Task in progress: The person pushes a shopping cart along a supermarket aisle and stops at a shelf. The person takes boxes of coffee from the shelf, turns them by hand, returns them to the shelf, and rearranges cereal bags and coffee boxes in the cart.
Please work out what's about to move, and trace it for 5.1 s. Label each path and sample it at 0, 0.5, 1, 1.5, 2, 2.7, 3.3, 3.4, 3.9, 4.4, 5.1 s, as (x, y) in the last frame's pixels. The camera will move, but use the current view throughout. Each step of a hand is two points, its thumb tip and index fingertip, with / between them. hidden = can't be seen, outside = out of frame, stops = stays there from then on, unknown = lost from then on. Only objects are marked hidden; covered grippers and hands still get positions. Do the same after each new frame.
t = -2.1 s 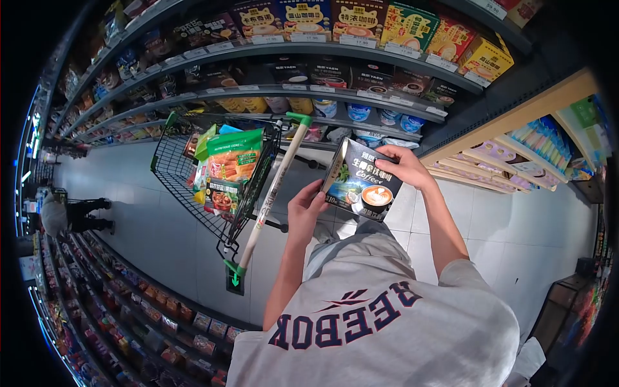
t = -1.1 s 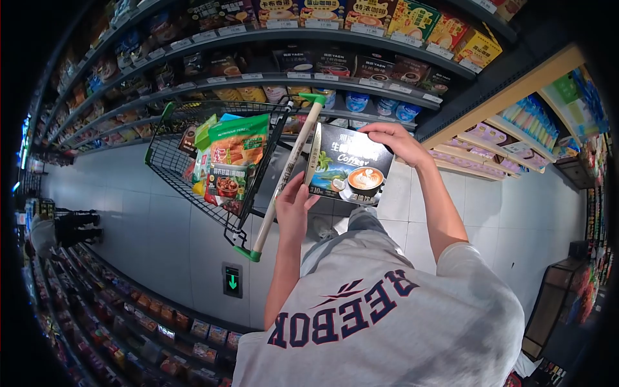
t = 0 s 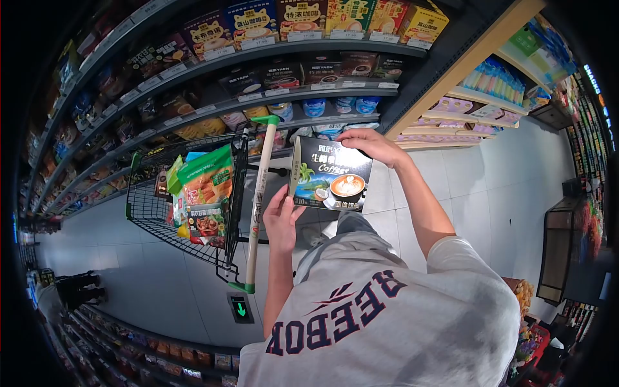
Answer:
shopping cart with green trim: (193, 201) (193, 201) (193, 201) (193, 201) (193, 201) (193, 201) (193, 201) (187, 192) (188, 193) (187, 186) (191, 182)
black coconut latte coffee box: (331, 174) (338, 174) (333, 179) (331, 184) (314, 187) (267, 170) (203, 181) stops
black and green YAEN coffee box: hidden hidden hidden hidden hidden hidden (170, 194) (170, 194) (170, 194) (174, 193) (162, 157)
left hand: (288, 198)/(287, 185) (296, 194)/(297, 182) (292, 200)/(293, 189) (289, 207)/(290, 196) (275, 218)/(274, 206) (241, 210)/(237, 201) (209, 204)/(203, 206) (205, 207)/(193, 208) (168, 202)/(160, 202) (173, 195)/(167, 198) (136, 178)/(133, 175)
right hand: (344, 143)/(337, 143) (353, 144)/(346, 142) (348, 149)/(341, 146) (343, 153)/(337, 151) (322, 157)/(321, 161) (273, 136)/(267, 127) (234, 171)/(233, 164) (234, 174)/(235, 168) (241, 174)/(240, 169) (241, 171)/(239, 167) (231, 151)/(231, 145)

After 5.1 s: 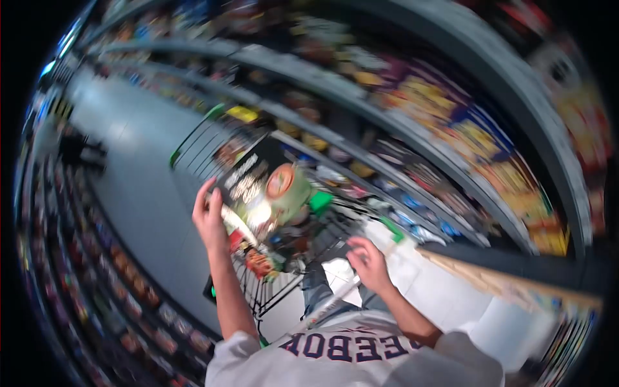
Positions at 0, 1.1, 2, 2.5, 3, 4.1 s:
shopping cart with green trim: (271, 213) (303, 235) (319, 254) (335, 262) (348, 272) (421, 309)
black and green YAEN coffee box: (265, 190) (508, 249) (498, 238) (509, 248) (503, 243) (495, 287)
left hand: (216, 192)/(214, 181) (354, 279)/(337, 280) (358, 286)/(339, 287) (365, 287)/(346, 290) (369, 288)/(351, 289) (470, 306)/(468, 282)
right hand: (349, 255)/(350, 242) (506, 257)/(514, 248) (500, 241)/(504, 231) (494, 234)/(497, 222) (505, 240)/(508, 234) (492, 281)/(490, 268)

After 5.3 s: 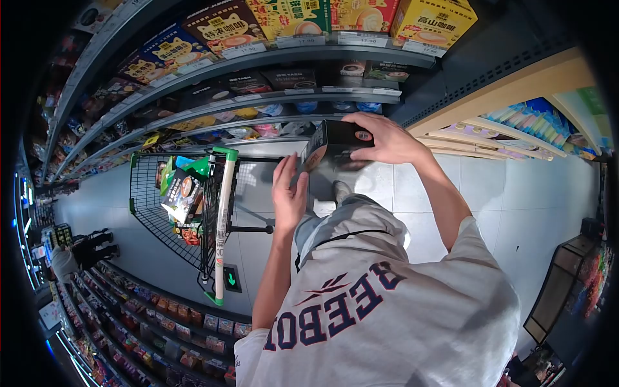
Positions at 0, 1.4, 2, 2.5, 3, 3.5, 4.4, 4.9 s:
shopping cart with green trim: (180, 208) (183, 210) (198, 201) (198, 201) (199, 199) (193, 195) (189, 198) (185, 207)
black and green YAEN coffee box: (338, 146) (382, 77) (389, 77) stops
brown YAEN coffee box: hidden hidden (161, 182) (161, 182) (161, 182) (165, 180) (130, 192) (146, 199)
left hand: (305, 174)/(294, 154) (212, 225)/(217, 229) (205, 228)/(209, 225) (194, 204)/(194, 213) (165, 208)/(164, 212) (172, 188)/(170, 196) (128, 201)/(125, 201) (127, 197)/(129, 185)
right hand: (357, 155)/(348, 119) (398, 80)/(392, 59) (363, 99)/(372, 73) (255, 173)/(254, 149) (205, 199)/(204, 192) (218, 200)/(212, 195) (212, 199)/(210, 194) (165, 173)/(167, 148)

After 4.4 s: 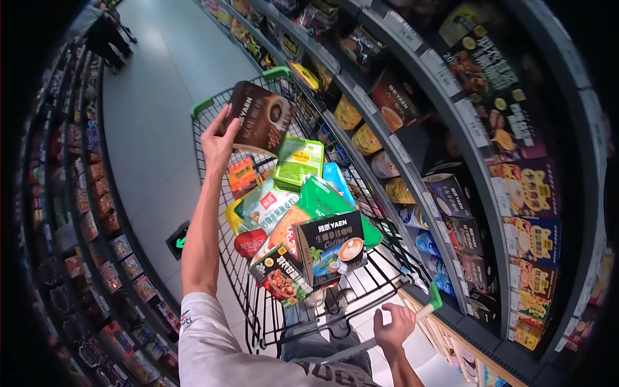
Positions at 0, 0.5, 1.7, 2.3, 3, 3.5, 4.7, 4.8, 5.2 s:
shopping cart with green trim: (295, 213) (282, 218) (282, 218) (282, 218) (282, 218) (282, 218) (286, 241) stops
brown YAEN coffee box: (259, 118) (428, 338) (458, 364) (475, 357) (472, 359) (477, 344) (482, 292) stops
left hand: (238, 120)/(229, 107) (429, 318)/(434, 290) (439, 362)/(451, 341) (448, 363)/(458, 370) (448, 367)/(465, 366) (443, 346)/(455, 334) (389, 341)/(380, 333) stops
right hand: (379, 312)/(385, 309) (458, 331)/(473, 305) (460, 369)/(475, 351) (486, 354)/(490, 337) (488, 348)/(487, 333) (473, 346)/(488, 335) (483, 298)/(496, 289) (485, 300)/(500, 289) (483, 296)/(495, 284)

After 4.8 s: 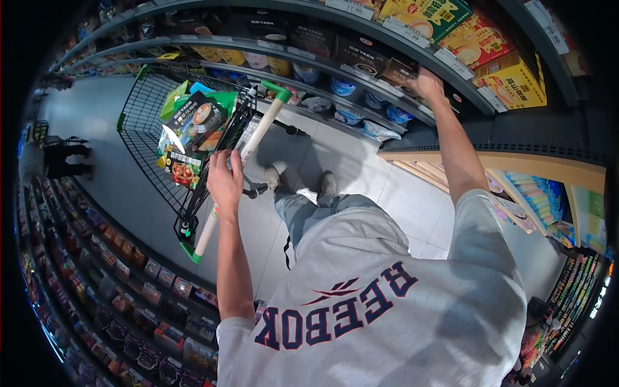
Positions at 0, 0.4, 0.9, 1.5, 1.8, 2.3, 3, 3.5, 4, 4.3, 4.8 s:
shopping cart with green trim: (186, 147) (182, 142) (184, 142) (185, 136) (180, 140) (179, 134) (176, 125) (159, 122) (152, 124) stops
kale black coffee box: (184, 169) (184, 169) (184, 169) (184, 169) (184, 169) (180, 167) (140, 163) (158, 85) (165, 73) (143, 94) (137, 88)
left hand: (235, 151)/(230, 151) (234, 152)/(233, 153) (235, 151)/(233, 151) (233, 151)/(233, 154) (229, 155)/(228, 154) (171, 177)/(163, 182) (135, 167)/(142, 174) (136, 100)/(122, 102) (139, 94)/(124, 89) (124, 109)/(114, 93) (120, 120)/(119, 107)
right hand: (411, 77)/(421, 57) (403, 75)/(414, 59) (406, 75)/(416, 62) (401, 80)/(415, 59) (385, 75)/(405, 54) (252, 118)/(266, 91) (245, 114)/(271, 87) (231, 90)/(255, 64) (181, 59)/(193, 39) (144, 78)/(144, 49) (116, 65)/(121, 52)

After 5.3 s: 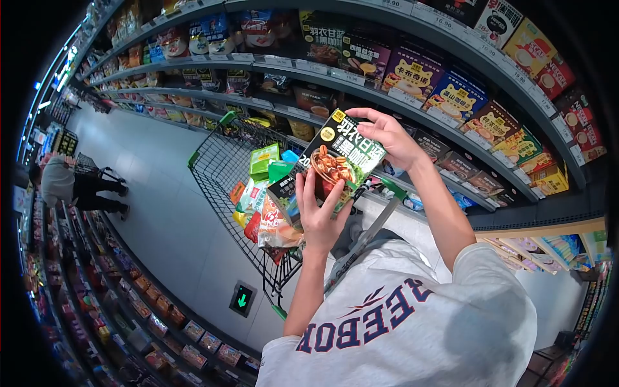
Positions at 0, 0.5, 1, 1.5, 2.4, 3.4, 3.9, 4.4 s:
black coconut latte coffee box: (287, 192) (287, 192) (287, 192) (287, 192) (287, 192) (312, 200) (263, 205) (278, 209)
kale black coffee box: (340, 158) (316, 88) (309, 41) (319, 38) (317, 37) (324, 43) hidden hidden
left hand: (344, 202)/(342, 182) (332, 199)/(314, 180) (331, 235)/(319, 221) (330, 235)/(317, 221) (332, 236)/(316, 223) (292, 205)/(274, 203) (249, 210)/(251, 214) (271, 217)/(271, 216)
right hand: (358, 128)/(346, 115) (333, 81)/(319, 59) (322, 36)/(304, 24) (324, 34)/(315, 26) (336, 41)/(315, 24) (357, 187)/(358, 170) stops

